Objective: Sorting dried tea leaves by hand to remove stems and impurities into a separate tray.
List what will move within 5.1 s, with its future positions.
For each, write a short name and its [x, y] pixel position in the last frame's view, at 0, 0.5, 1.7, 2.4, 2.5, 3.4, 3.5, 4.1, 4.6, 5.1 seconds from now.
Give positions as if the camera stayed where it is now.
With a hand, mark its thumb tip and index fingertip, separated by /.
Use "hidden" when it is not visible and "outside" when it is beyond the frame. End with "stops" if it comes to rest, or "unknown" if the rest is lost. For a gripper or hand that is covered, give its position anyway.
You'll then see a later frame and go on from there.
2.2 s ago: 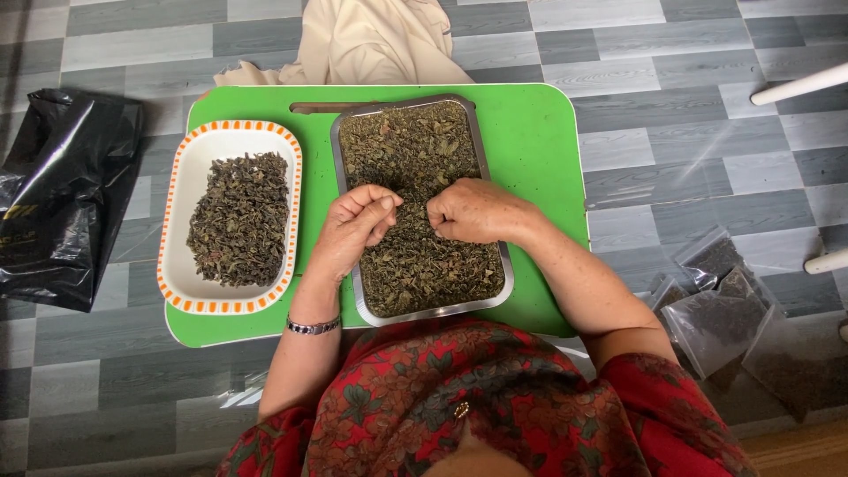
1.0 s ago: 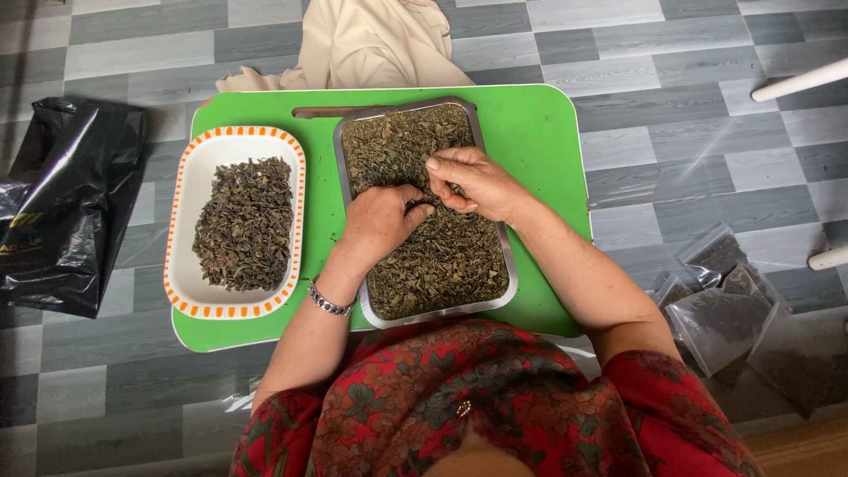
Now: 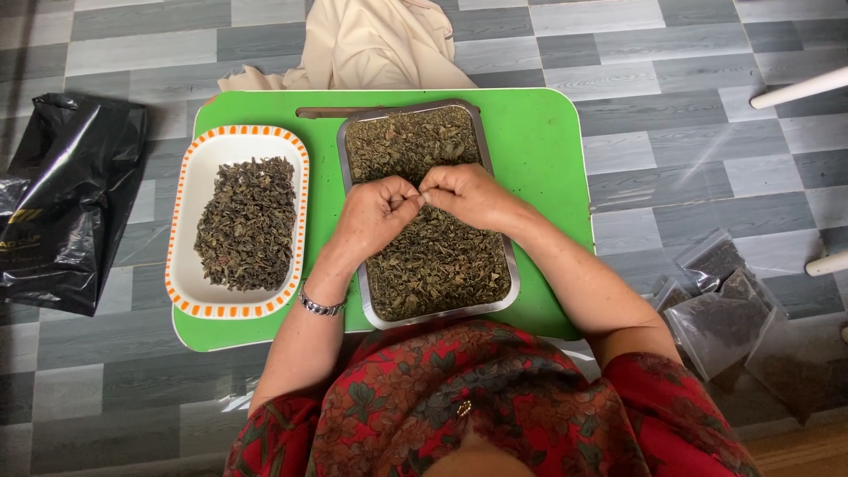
left hand: [417, 202]/[419, 205] [416, 207]/[417, 208] [423, 208]/[422, 209] [429, 229]/[431, 222] [428, 228]/[431, 226] [387, 177]/[396, 176] [389, 180]/[397, 175] [389, 177]/[400, 169] [392, 176]/[403, 171] [416, 192]/[417, 190]
right hand: [423, 188]/[424, 200] [433, 210]/[427, 214] [435, 198]/[437, 201] [444, 199]/[446, 205] [444, 198]/[446, 205] [436, 230]/[431, 227] [435, 231]/[430, 228] [432, 196]/[431, 202] [427, 195]/[429, 196] [439, 188]/[445, 196]

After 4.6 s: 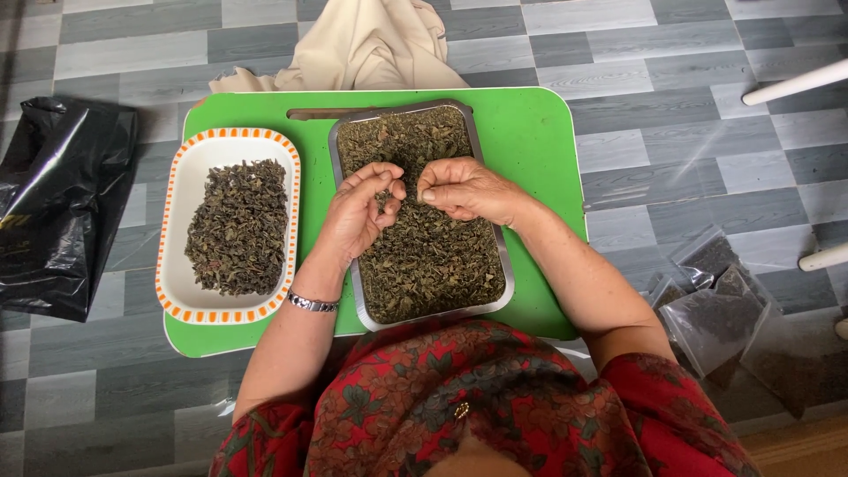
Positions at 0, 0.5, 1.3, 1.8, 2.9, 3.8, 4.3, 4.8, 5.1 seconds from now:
left hand: [387, 176]/[398, 172] [412, 193]/[413, 191] [437, 219]/[433, 202] [432, 223]/[428, 217] [422, 179]/[422, 173] [411, 170]/[416, 170] [405, 163]/[412, 162] [412, 169]/[411, 163] [414, 173]/[414, 169]
right hand: [423, 196]/[425, 197] [435, 189]/[441, 196] [448, 170]/[437, 173] [441, 183]/[431, 188] [447, 164]/[439, 165] [433, 185]/[428, 187] [431, 181]/[427, 181] [410, 224]/[418, 217] [423, 221]/[428, 231]

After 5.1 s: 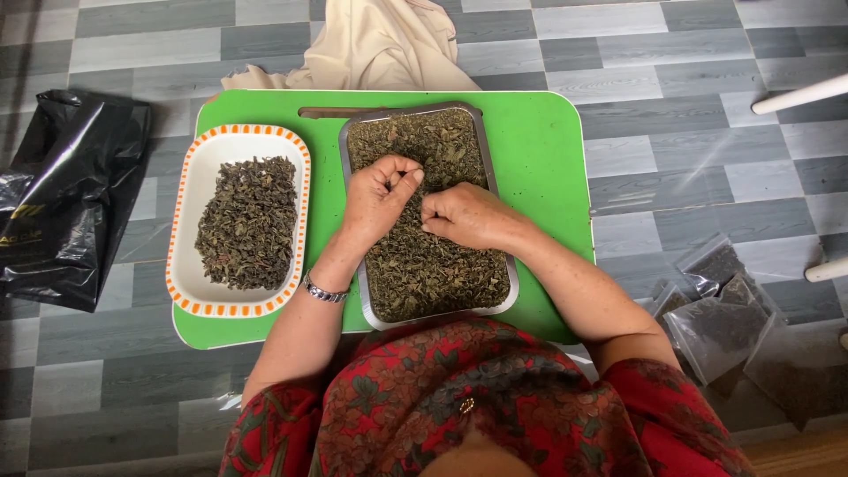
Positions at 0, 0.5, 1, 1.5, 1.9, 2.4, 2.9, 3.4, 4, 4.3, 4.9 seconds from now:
left hand: [420, 174]/[420, 170] [422, 180]/[422, 175] [422, 187]/[426, 181] [423, 188]/[427, 183] [430, 192]/[434, 187] [431, 195]/[436, 192] [458, 219]/[460, 209] [453, 228]/[440, 234] [433, 202]/[434, 199] [429, 205]/[432, 200] [423, 204]/[427, 197]
right hand: [428, 222]/[432, 232] [459, 192]/[453, 202] [469, 197]/[468, 206] [464, 218]/[461, 216] [453, 193]/[453, 197] [454, 178]/[449, 189] [460, 172]/[449, 183] [456, 194]/[453, 197] [455, 180]/[452, 192] [452, 196]/[450, 208] [442, 217]/[438, 221]

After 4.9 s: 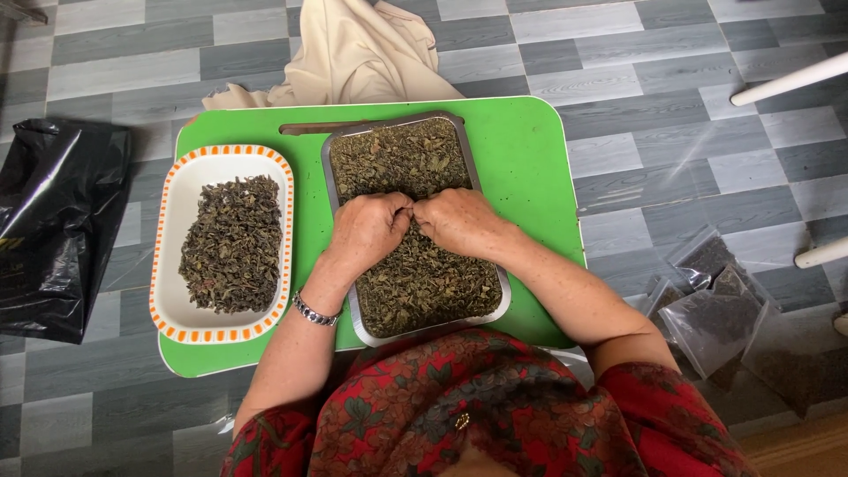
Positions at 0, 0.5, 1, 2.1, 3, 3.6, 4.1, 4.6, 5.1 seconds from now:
left hand: [407, 215]/[411, 208] [405, 199]/[409, 196] [371, 196]/[382, 192] [139, 252]/[129, 217] outside outside outside outside [144, 449]/outside
right hand: [426, 228]/[422, 231] [427, 194]/[425, 204] [411, 162]/[400, 185] [156, 143]/[137, 162] [405, 191]/[401, 184] [395, 227]/[387, 224] [367, 231]/[372, 220] [380, 224]/[389, 233] [400, 190]/[408, 204]

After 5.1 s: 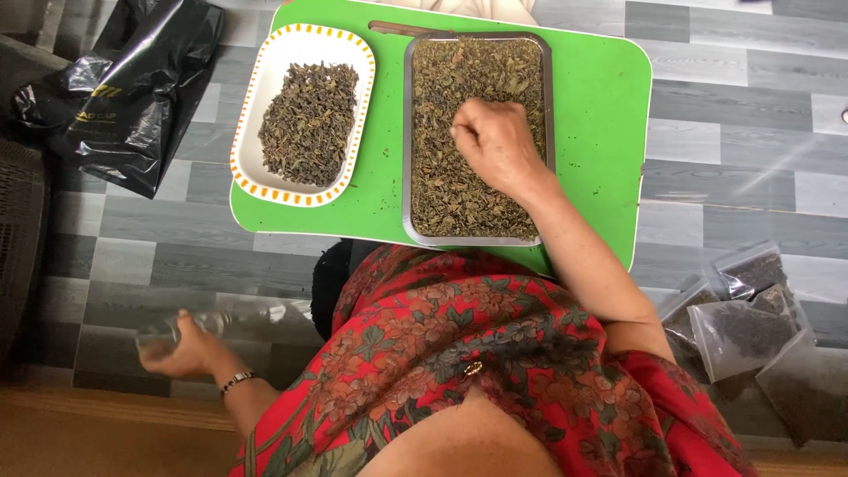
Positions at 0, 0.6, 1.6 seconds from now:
clear glass mug: [180, 337] [138, 219] [497, 331]
left hand: [175, 308]/[142, 344] [260, 234]/[148, 175] [488, 383]/[530, 331]
right hand: [458, 122]/[463, 138] [476, 135]/[484, 137] [507, 135]/[495, 120]

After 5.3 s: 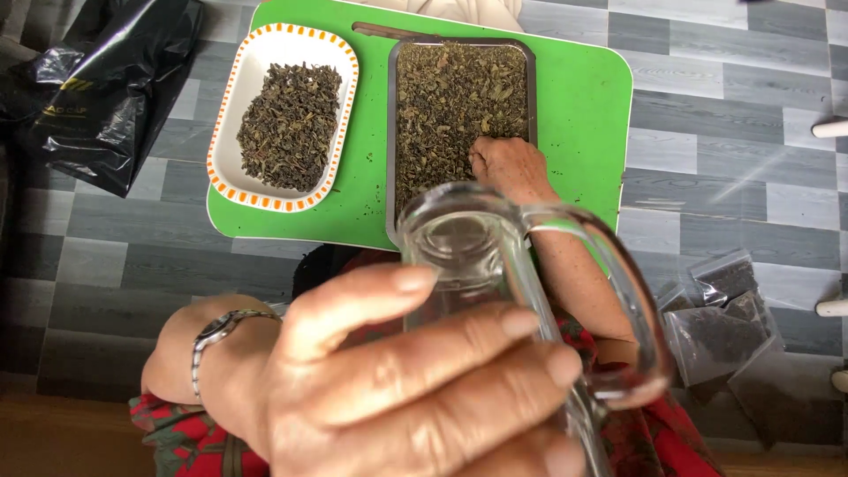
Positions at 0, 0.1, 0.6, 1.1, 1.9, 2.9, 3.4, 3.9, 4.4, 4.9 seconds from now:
clear glass mug: [506, 331] [492, 336] [137, 254] [70, 294] [162, 348] [175, 360] [176, 371] stops
left hand: [566, 446]/[570, 398] [547, 415]/[558, 413] [206, 285]/[57, 217] [58, 270]/[23, 301] [154, 327]/[114, 364] [176, 340]/[141, 390] [164, 353]/[133, 407] [165, 359]/[142, 416] [178, 339]/[164, 394] [197, 343]/[203, 371]
right hand: [480, 156]/[480, 171] [479, 155]/[480, 170] [478, 158]/[479, 177] [473, 159]/[482, 178] [472, 147]/[467, 152] [452, 191]/[447, 183] [466, 157]/[464, 147] [456, 182]/[449, 180] [462, 172]/[455, 173] [493, 128]/[498, 125]

